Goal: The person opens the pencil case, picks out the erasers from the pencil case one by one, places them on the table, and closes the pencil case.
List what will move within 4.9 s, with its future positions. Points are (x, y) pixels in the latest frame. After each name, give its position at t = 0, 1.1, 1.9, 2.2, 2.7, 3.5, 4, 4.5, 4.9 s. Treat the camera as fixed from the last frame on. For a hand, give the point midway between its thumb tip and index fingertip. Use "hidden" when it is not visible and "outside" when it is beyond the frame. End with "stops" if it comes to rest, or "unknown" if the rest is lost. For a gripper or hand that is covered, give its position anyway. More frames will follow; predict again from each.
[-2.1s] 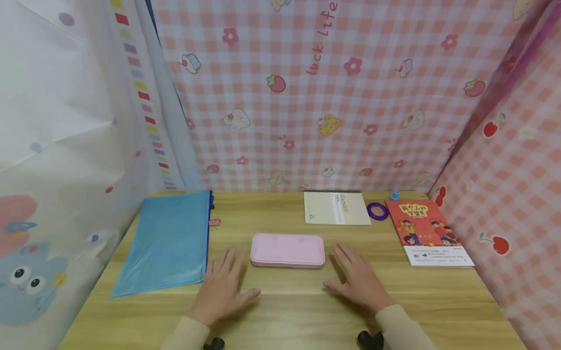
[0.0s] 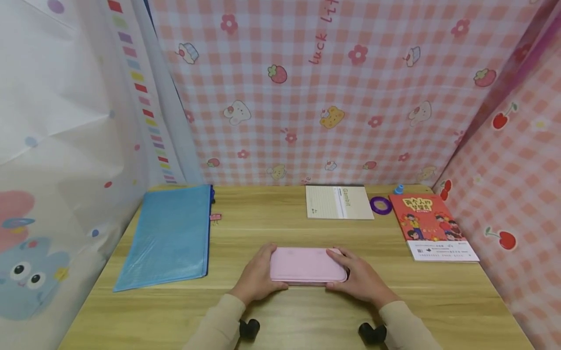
left hand: (280, 261) (280, 260) (274, 257) (275, 256) (275, 257) (281, 261) (284, 257) (290, 252) (289, 253)
right hand: (323, 263) (325, 259) (337, 233) (338, 236) (337, 238) (342, 257) (340, 266) stops

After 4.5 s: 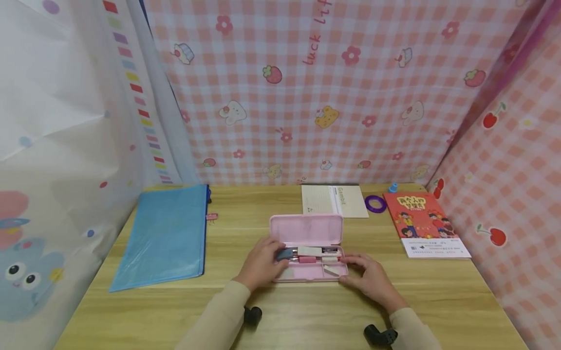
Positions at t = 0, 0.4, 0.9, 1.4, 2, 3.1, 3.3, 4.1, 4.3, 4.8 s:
blue eraser: (285, 254) (285, 254) (285, 254) (283, 254) (265, 246) (227, 245) stops
left hand: (286, 250) (285, 252) (285, 251) (285, 252) (267, 245) (230, 242) (231, 242) (257, 239) (270, 242) (294, 249)

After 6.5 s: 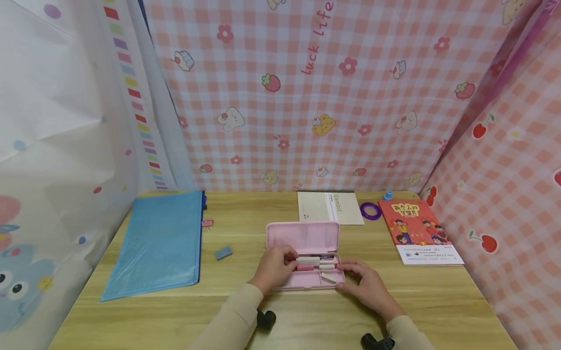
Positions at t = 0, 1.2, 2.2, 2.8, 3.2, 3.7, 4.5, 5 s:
long white eraser: (308, 261) (296, 257) (233, 261) (232, 267) stops
left hand: (296, 257) (285, 251) (223, 256) (223, 261) (225, 261) (226, 260) (224, 260) (224, 256)

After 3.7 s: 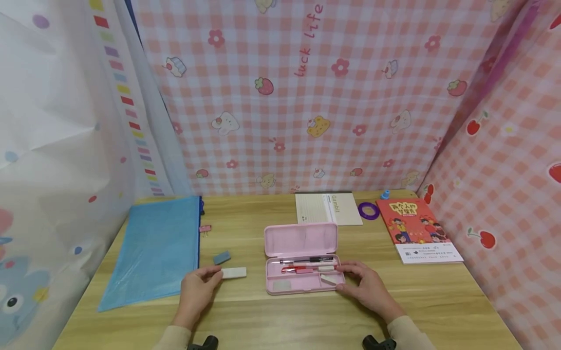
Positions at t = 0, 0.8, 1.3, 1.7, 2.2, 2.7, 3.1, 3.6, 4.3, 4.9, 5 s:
left hand: (224, 265) (223, 265) (222, 261) (237, 258) (262, 259) (281, 264) (290, 264) (295, 266) stops

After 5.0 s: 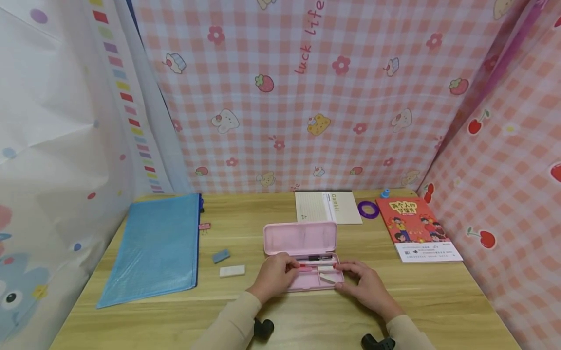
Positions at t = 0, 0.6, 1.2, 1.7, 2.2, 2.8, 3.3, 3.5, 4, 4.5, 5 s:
pink eraser: (304, 268) (300, 267) (287, 262) (259, 266) (248, 277) (240, 287) stops
left hand: (296, 265) (293, 261) (280, 258) (255, 261) (243, 270) (235, 278) stops

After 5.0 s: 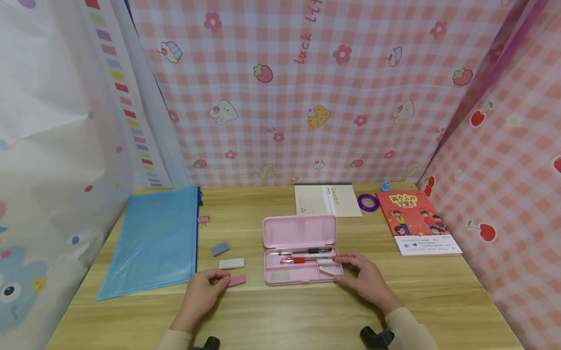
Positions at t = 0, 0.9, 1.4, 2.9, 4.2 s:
left hand: (232, 272) (233, 270) (253, 260) (316, 256) (317, 255)

